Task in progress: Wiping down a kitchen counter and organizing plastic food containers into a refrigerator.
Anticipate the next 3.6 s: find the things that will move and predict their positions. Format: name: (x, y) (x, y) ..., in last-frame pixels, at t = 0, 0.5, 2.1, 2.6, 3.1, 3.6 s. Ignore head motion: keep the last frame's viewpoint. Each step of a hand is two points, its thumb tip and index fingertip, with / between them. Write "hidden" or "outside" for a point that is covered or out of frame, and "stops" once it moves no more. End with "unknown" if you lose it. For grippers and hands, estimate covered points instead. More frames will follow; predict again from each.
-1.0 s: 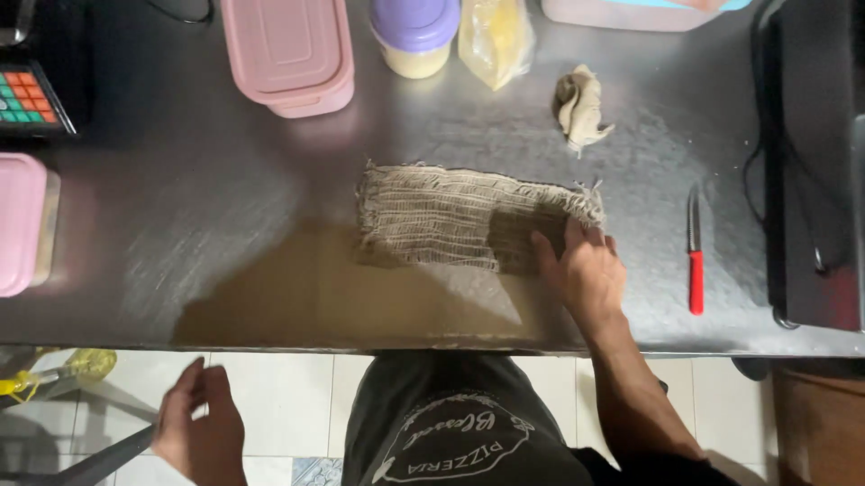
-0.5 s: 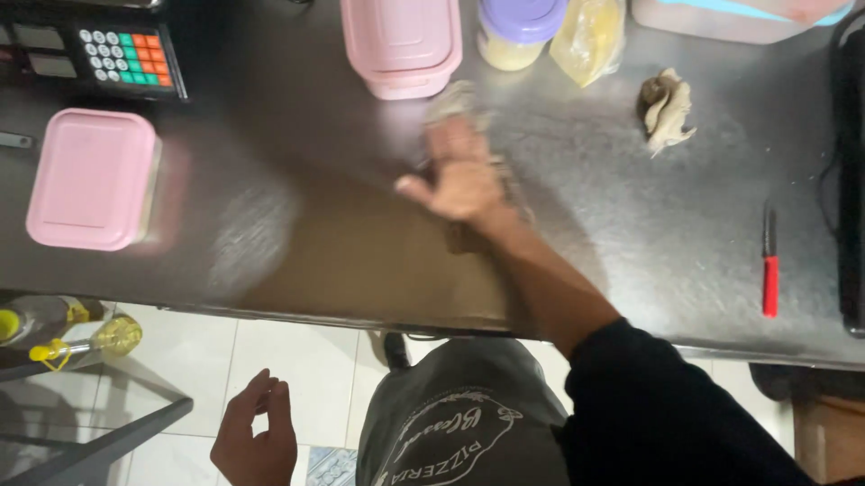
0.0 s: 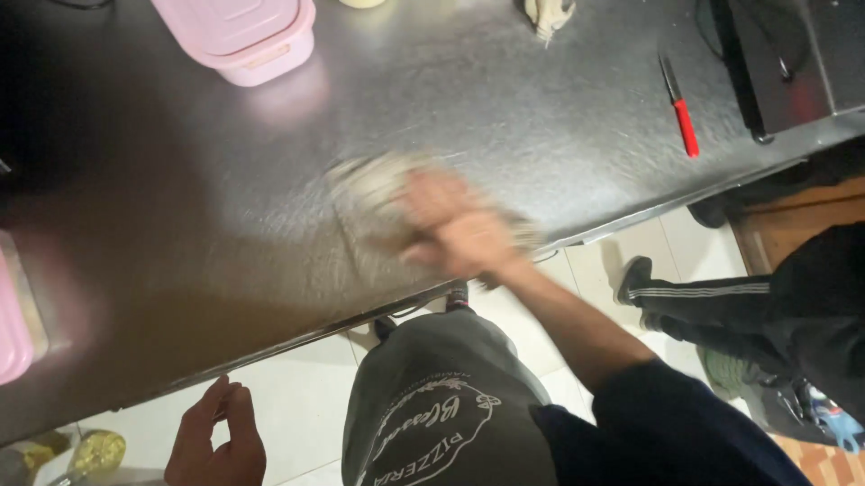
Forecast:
beige woven cleaning cloth: (419, 216) (461, 186) (605, 33) (601, 25) (616, 28) (616, 28)
small crumpled beige rag: (547, 14) (547, 14) (547, 14) outside outside outside
left hand: (243, 395)/(228, 389) (217, 451)/(202, 445) unknown
right hand: (408, 255)/(408, 185) (403, 217)/(414, 153) outside outside (596, 179)/(609, 139) (589, 192)/(600, 158)

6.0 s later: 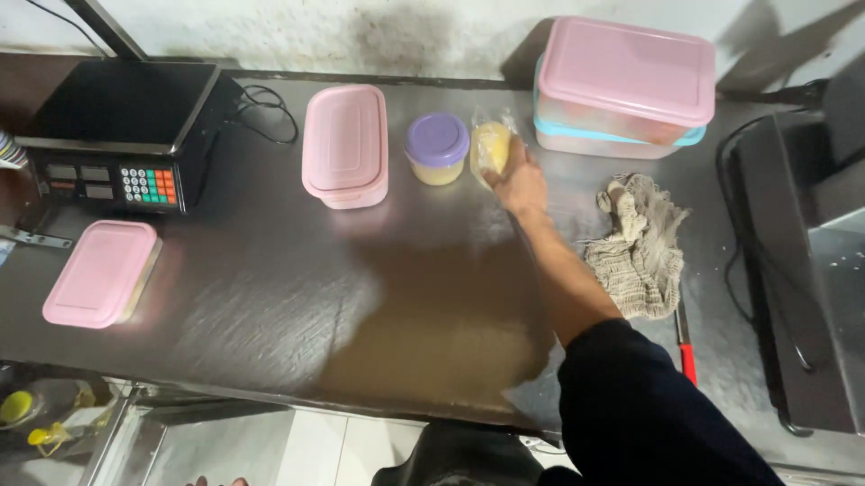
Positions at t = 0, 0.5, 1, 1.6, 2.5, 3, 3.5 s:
plastic bag of yellow food: (492, 149) (469, 128) stops
stack of large pink-lidded and blue-lidded containers: (623, 88) (623, 88) (638, 87) (566, 199) (512, 258) (538, 246) (492, 294)
right hand: (483, 172)/(521, 129) (520, 136)/(518, 137) (567, 125)/(555, 133) (517, 279)/(512, 286) (630, 253)/(624, 277) unknown

